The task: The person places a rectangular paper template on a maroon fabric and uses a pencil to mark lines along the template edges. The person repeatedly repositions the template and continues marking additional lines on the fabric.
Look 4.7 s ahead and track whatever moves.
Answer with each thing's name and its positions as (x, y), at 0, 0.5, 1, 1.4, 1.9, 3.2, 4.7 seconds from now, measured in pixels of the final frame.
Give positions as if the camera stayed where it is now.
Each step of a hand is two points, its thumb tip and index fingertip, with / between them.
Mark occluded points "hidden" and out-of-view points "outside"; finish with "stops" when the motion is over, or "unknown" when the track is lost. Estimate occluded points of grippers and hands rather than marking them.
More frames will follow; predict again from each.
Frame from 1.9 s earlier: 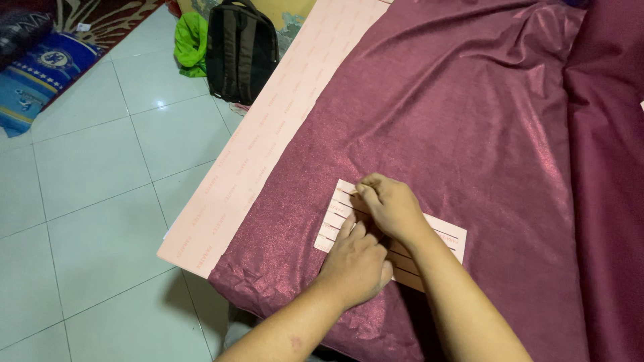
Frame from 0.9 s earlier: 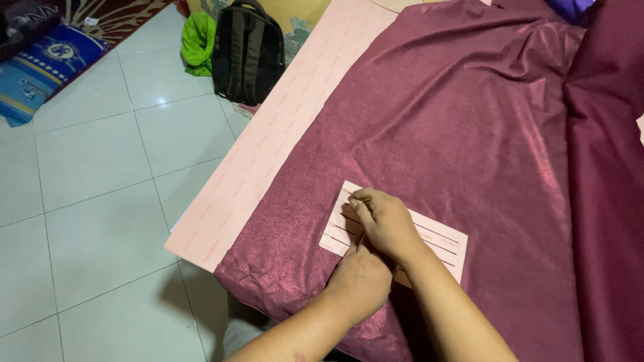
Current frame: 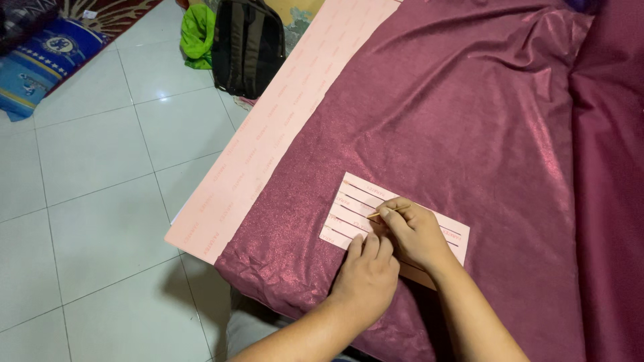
small thin pencil: (380, 212) (369, 207) (384, 215) (360, 209) (398, 234) (392, 242) (354, 231)
left hand: (392, 275)/(385, 261) (384, 284)/(380, 270) (383, 285)/(378, 273) (384, 289)/(377, 278) (394, 294)/(383, 264) (392, 304)/(381, 263) (388, 312)/(377, 299)
right hand: (384, 209)/(376, 213) (366, 210)/(367, 209) (380, 214)/(382, 215) (359, 209)/(353, 211) (392, 233)/(390, 231) (390, 241)/(381, 243) (351, 233)/(350, 228)

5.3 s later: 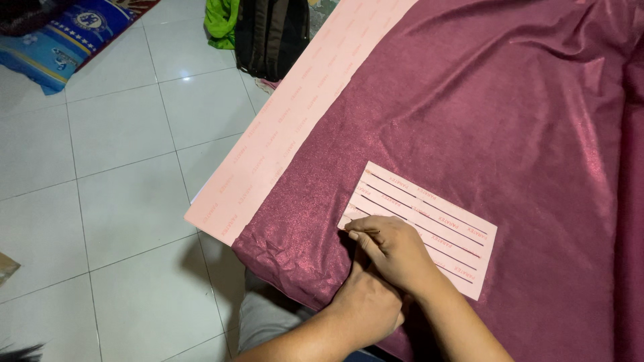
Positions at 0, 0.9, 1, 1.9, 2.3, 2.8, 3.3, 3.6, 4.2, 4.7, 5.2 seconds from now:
pink slotted paper template: (421, 227) (421, 227) (421, 227) (548, 187) (507, 145) (457, 206) stops
small thin pencil: (356, 230) (392, 221) (424, 223) (597, 235) (569, 191) (453, 348) outside outside outside outside (518, 338)
shiny maroon fabric: (483, 151) (483, 151) (483, 151) (483, 151) (483, 151) (483, 151) (462, 201) (455, 200) (431, 209) (414, 226) (438, 223)
left hand: (399, 305)/(394, 294) (402, 304)/(399, 279) (406, 301)/(402, 258) (400, 291)/(397, 252) (385, 320)/(394, 276) (318, 307)/(325, 294) (287, 290)/(308, 276) (280, 289)/(293, 278) (256, 314)/(262, 301) (263, 324)/(260, 311) (289, 249)/(292, 232)
right hand: (356, 235)/(353, 228) (388, 220)/(377, 216) (437, 221)/(423, 211) (569, 231)/(561, 233) (553, 195)/(549, 186) outside/(451, 330) outside outside/(477, 357) outside outside (518, 358)/(524, 344)

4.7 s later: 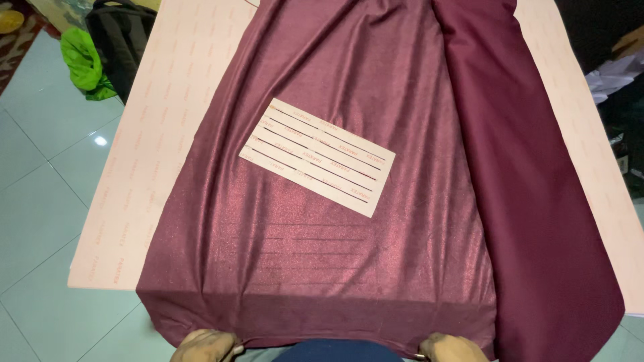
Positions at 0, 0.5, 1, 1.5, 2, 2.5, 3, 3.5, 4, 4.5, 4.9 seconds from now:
pink slotted paper template: (317, 156) (317, 156) (317, 156) (317, 156) (317, 156) (317, 156) (317, 156) (317, 156) (317, 156) (322, 164) (443, 118)
small thin pencil: (420, 356) (460, 248) (582, 182) (492, 173) (398, 164) (394, 164) (451, 204) (420, 192) (394, 179) (386, 165) (455, 174)
shiny maroon fabric: (350, 191) (360, 179) (363, 171) (365, 165) (367, 157) stops
left hand: (244, 347)/(236, 337) (214, 268)/(208, 252) (198, 180)/(185, 184) (224, 190)/(213, 180) (347, 274)/(355, 238) (348, 324)/(371, 282) (301, 253)/(299, 217) (293, 221)/(280, 184) (292, 210)/(274, 174) (293, 206)/(272, 169) (293, 203)/(271, 168)
right hand: (427, 355)/(426, 353) (465, 265)/(468, 250) (550, 180)/(568, 194) unknown

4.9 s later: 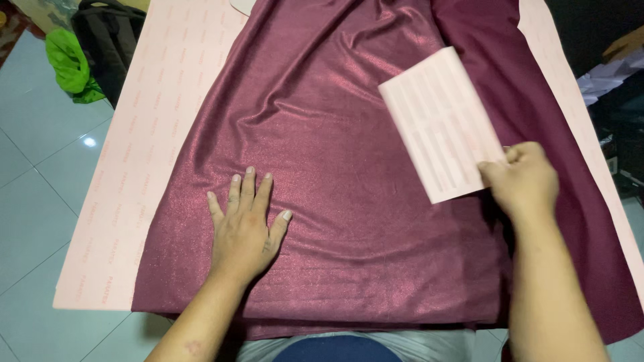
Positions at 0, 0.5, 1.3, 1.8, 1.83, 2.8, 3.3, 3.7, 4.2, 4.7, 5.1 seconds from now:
pink slotted paper template: (443, 126) (497, 136) (497, 140) (497, 141) (498, 141) (498, 138) (446, 126) (315, 188) (319, 189) (313, 199) (307, 198)
small thin pencil: (453, 178) (539, 188) (521, 201) (520, 210) (519, 211) (520, 197) (525, 185) (489, 185) (449, 185) (413, 185) (412, 194)
shiny maroon fabric: (357, 166) (357, 173) (351, 177) (357, 183) (356, 184) (354, 164) stops
left hand: (288, 211)/(265, 175) (398, 311)/(404, 262) (256, 153)/(241, 126) (347, 175)/(343, 145) (344, 172)/(338, 142) (326, 303)/(331, 278) (263, 250)/(259, 221) (241, 197)/(242, 177) (230, 210)/(228, 191) (227, 219)/(228, 199) (234, 222)/(242, 201)
right hand: (480, 170)/(503, 166) (520, 181)/(532, 191) (509, 191)/(525, 202) (508, 196)/(522, 209) (507, 196)/(522, 209) (508, 187)/(523, 198) (490, 182)/(487, 178) (394, 168)/(389, 162) (393, 194)/(394, 190) (393, 201)/(392, 196) (387, 201)/(391, 197)

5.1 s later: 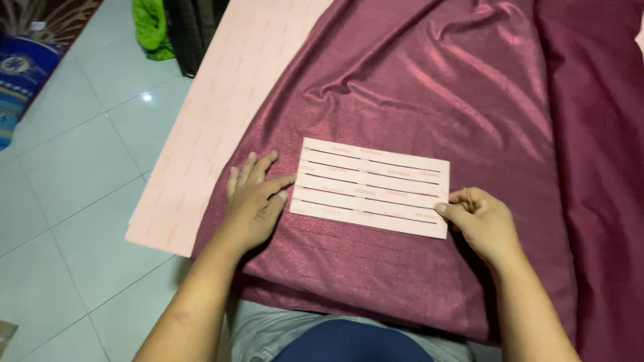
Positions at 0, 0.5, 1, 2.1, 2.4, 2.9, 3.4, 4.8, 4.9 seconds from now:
pink slotted paper template: (370, 187) (362, 189) (358, 191) (369, 192) (370, 192) (369, 192) (365, 191) (359, 193) (361, 193)
small thin pencil: (468, 204) (462, 208) (456, 209) (466, 210) (466, 208) (463, 207) (463, 208) (456, 215) (459, 214)
left hand: (284, 197)/(294, 178) (275, 199)/(286, 180) (271, 199)/(281, 180) (275, 198)/(294, 181) (275, 198)/(294, 182) (274, 195)/(293, 181) (270, 196)/(290, 180) stops
right hand: (439, 206)/(443, 203) (435, 209)/(438, 208) (430, 215)/(435, 214) (440, 214)/(445, 213) (440, 215)/(446, 215) (441, 215)/(447, 216) (440, 214)/(444, 209) (437, 216)/(437, 209) (438, 216)/(439, 208)

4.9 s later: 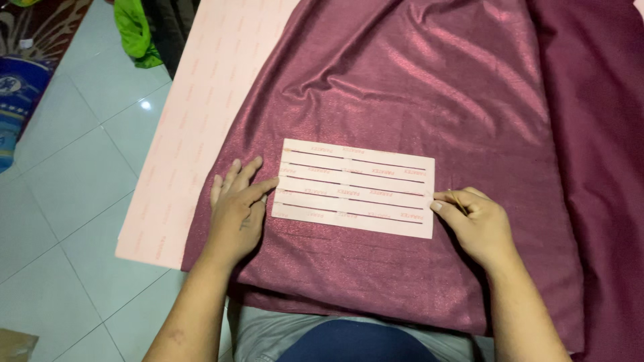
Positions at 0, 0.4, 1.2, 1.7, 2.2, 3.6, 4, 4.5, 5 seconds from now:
small thin pencil: (458, 202) (462, 200) (462, 200) (460, 201) (458, 203) (443, 227) (440, 226) (448, 222) (456, 218)
left hand: (261, 199)/(276, 181) (264, 199)/(281, 182) (266, 199)/(282, 181) (268, 198)/(281, 181) (272, 198)/(279, 181) (260, 205)/(265, 186) (262, 202)/(271, 186) (264, 197)/(279, 180) (292, 198)/(296, 183)
right hand: (436, 205)/(436, 197) (441, 204)/(440, 196) (437, 206)/(442, 199) (437, 205)/(440, 197) (438, 206)/(436, 198) (434, 230)/(439, 214) (436, 232)/(433, 210) (441, 232)/(440, 206) (448, 230)/(449, 204)

